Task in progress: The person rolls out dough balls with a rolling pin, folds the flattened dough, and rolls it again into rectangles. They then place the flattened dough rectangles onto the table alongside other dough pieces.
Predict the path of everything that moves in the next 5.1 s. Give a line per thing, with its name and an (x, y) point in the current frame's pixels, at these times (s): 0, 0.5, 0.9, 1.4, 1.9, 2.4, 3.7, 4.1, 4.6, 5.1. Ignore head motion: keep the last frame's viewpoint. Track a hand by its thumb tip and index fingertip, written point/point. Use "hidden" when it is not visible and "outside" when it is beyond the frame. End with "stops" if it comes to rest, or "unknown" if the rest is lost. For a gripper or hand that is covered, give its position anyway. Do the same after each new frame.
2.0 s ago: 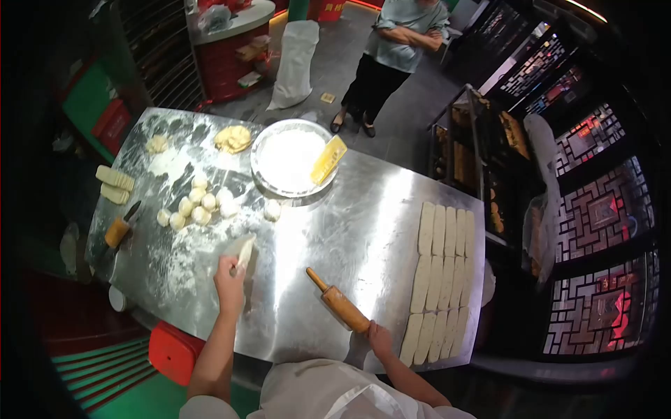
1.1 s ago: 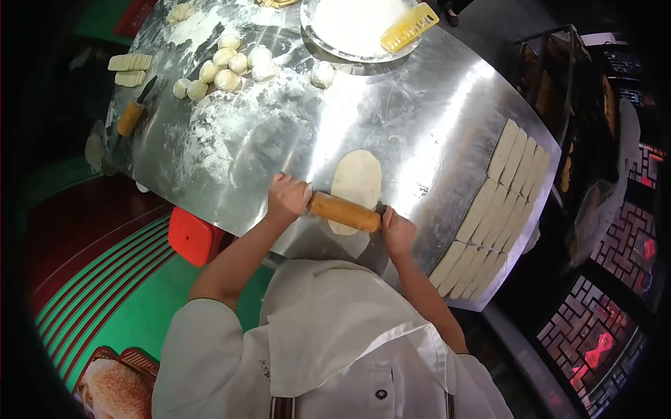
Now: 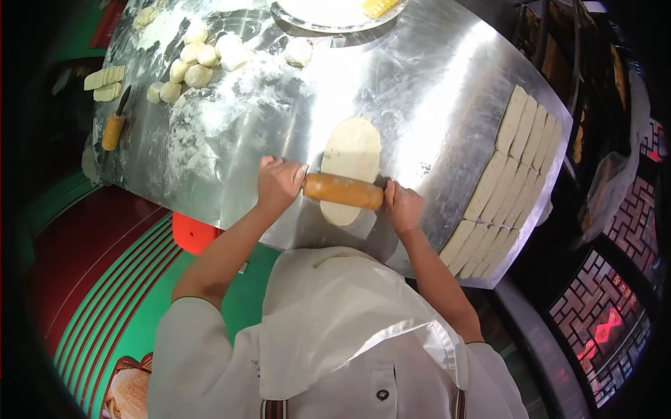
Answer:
large wooden rolling pin: (343, 191) (356, 139) (331, 223) (377, 111) (355, 228) (433, 165) (428, 165) stops
speckled dough piece: (350, 170) (352, 160) (348, 160) (351, 162) (349, 158) (351, 163) (352, 175) (354, 175) (354, 190) (348, 191)
left hand: (305, 168)/(298, 178) (318, 100)/(309, 105) (291, 215)/(289, 214) (340, 74)/(326, 79) (314, 216)/(310, 218) (359, 98)/(361, 89) (345, 177)/(347, 169) (349, 202)/(365, 185) (346, 196)/(351, 193) (368, 197)/(374, 179)
right hand: (390, 183)/(392, 196) (408, 122)/(411, 137) (372, 220)/(376, 229) (431, 92)/(432, 109) (396, 216)/(398, 222) (437, 198)/(425, 214) stops

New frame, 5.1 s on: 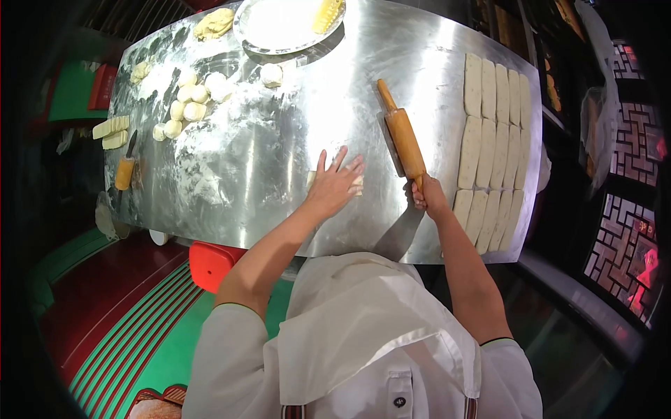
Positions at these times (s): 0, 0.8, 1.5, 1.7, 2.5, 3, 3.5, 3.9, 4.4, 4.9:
large wooden rolling pin: (405, 144) (406, 143) (320, 216) (316, 199) (321, 214) (307, 172) (334, 232) (314, 192) (321, 207) (346, 225)
speckled dough piece: (338, 184) (305, 201) (298, 196) (297, 194) (295, 192) (291, 189) (302, 201) (297, 201) (296, 196) (300, 202)
left hand: (355, 181)/(356, 164) (302, 195)/(285, 187) (275, 219)/(276, 224) (268, 197)/(269, 204) (274, 212)/(276, 222) (251, 162)/(254, 176) (291, 238)/(289, 240) (262, 187)/(263, 197) (273, 210)/(273, 216) (283, 244)/(264, 231)
right hand: (423, 169)/(416, 189) (422, 170)/(416, 189) (346, 188)/(360, 197) (338, 162)/(351, 173) (345, 181)/(355, 189) (326, 124)/(338, 134) (361, 209)/(368, 213) (333, 150)/(344, 159) (343, 176)/(353, 182) (375, 210)/(384, 220)

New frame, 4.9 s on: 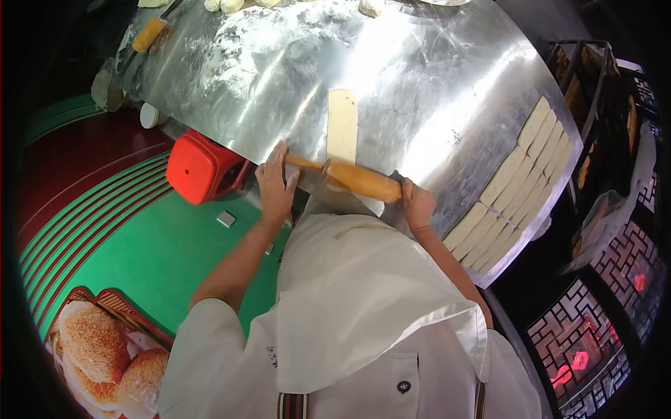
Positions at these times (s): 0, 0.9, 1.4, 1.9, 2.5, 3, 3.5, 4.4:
large wooden rolling pin: (363, 181) (424, 135) (421, 138) (421, 135) (421, 135) (421, 135) (421, 135) (425, 132)
speckled dough piece: (342, 136) (342, 136) (343, 135) (337, 126) (433, 199) (445, 228) (454, 216) (454, 216)
left hand: (301, 173)/(287, 149) (335, 123)/(334, 103) (341, 102)/(341, 91) (325, 111)/(329, 103) (427, 165)/(427, 158) (466, 204)/(465, 196) (443, 228)/(446, 198) (365, 191)/(385, 174)
right hand: (404, 181)/(406, 196) (440, 169)/(425, 184) (437, 177)/(422, 184) (332, 166)/(336, 152) (421, 233)/(422, 229) (432, 251)/(428, 243) (427, 255)/(419, 253) (424, 185)/(425, 192)

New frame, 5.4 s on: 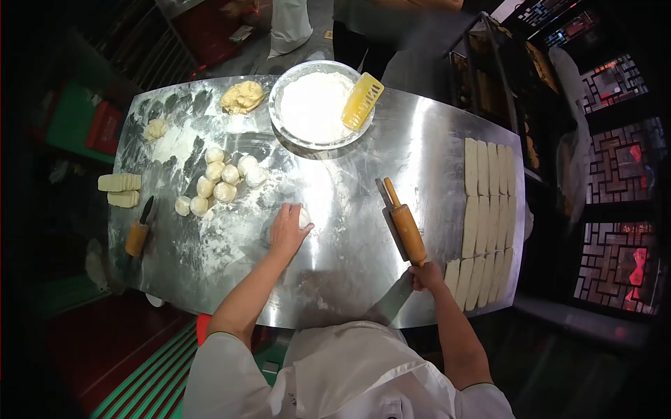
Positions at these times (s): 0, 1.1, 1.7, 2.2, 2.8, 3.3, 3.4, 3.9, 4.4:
large wooden rolling pin: (408, 234) (396, 233) (397, 235) (396, 247) (358, 277) (354, 271) (354, 244) (364, 281) (398, 253)
speckled dough piece: (301, 218) (350, 252) (351, 271) (352, 276) (350, 263) (345, 260) (347, 261) (362, 259) (274, 199)
left hand: (310, 227)/(299, 208) (360, 261)/(353, 242) (363, 283)/(362, 270) (373, 270)/(365, 248) (320, 262)/(311, 237) (318, 260)/(311, 236) (315, 226)/(305, 203) (365, 254)/(361, 244) (283, 212)/(273, 204)
right hand: (409, 270)/(416, 278) (406, 269)/(412, 276) (408, 271)/(414, 277) (412, 279)/(418, 282) (378, 277)/(387, 267) (384, 253)/(389, 260) (384, 215)/(390, 223) (396, 274)/(400, 280) (417, 273)/(416, 280)

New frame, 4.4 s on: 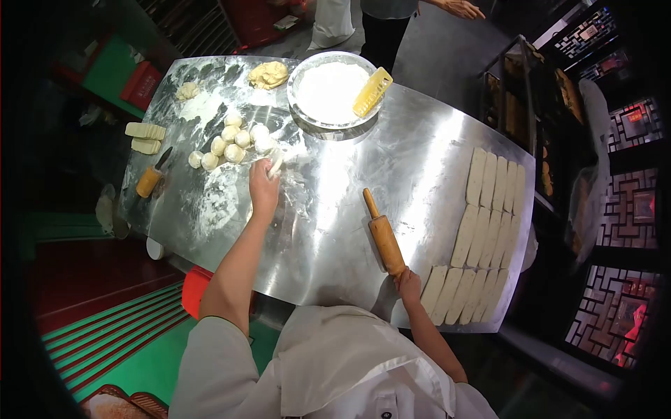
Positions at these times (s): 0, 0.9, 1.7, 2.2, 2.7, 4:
large wooden rolling pin: (386, 245) (338, 252) (340, 271) (367, 259) (376, 245) (341, 280)
speckled dough piece: (275, 164) (334, 244) (348, 245) (300, 157) (328, 247) (330, 239)
left hand: (279, 177)/(271, 168) (303, 238)/(299, 215) (349, 236)/(353, 226) (287, 175)/(278, 172) (325, 275)/(330, 266) (318, 213)/(313, 211)
right hand: (400, 270)/(400, 278) (376, 235)/(380, 244) (372, 268)/(377, 277) (396, 274)/(394, 284) (406, 262)/(401, 275) (374, 277)/(379, 287)

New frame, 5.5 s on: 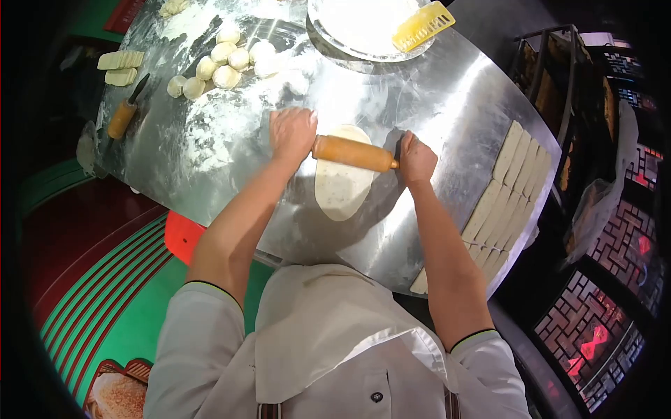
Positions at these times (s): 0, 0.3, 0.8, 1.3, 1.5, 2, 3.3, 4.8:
large wooden rolling pin: (353, 153) (335, 239) (359, 135) (342, 210) (336, 244) (370, 130) (330, 228) (405, 178)
speckled dough piece: (344, 175) (342, 181) (345, 178) (343, 179) (343, 182) (346, 174) (344, 172) (341, 202)
left hand: (315, 114)/(309, 121) (295, 232)/(295, 231) (321, 94)/(312, 104) (301, 200)/(299, 201) (297, 237)/(297, 237) (336, 91)/(325, 98) (289, 216)/(288, 217) (328, 233)/(330, 230)
right hand: (407, 134)/(408, 150) (374, 238)/(377, 243) (412, 112)/(414, 128) (383, 207)/(386, 215) (376, 237)/(379, 244) (422, 112)/(423, 127) (369, 220)/(373, 229) (413, 210)/(402, 227)

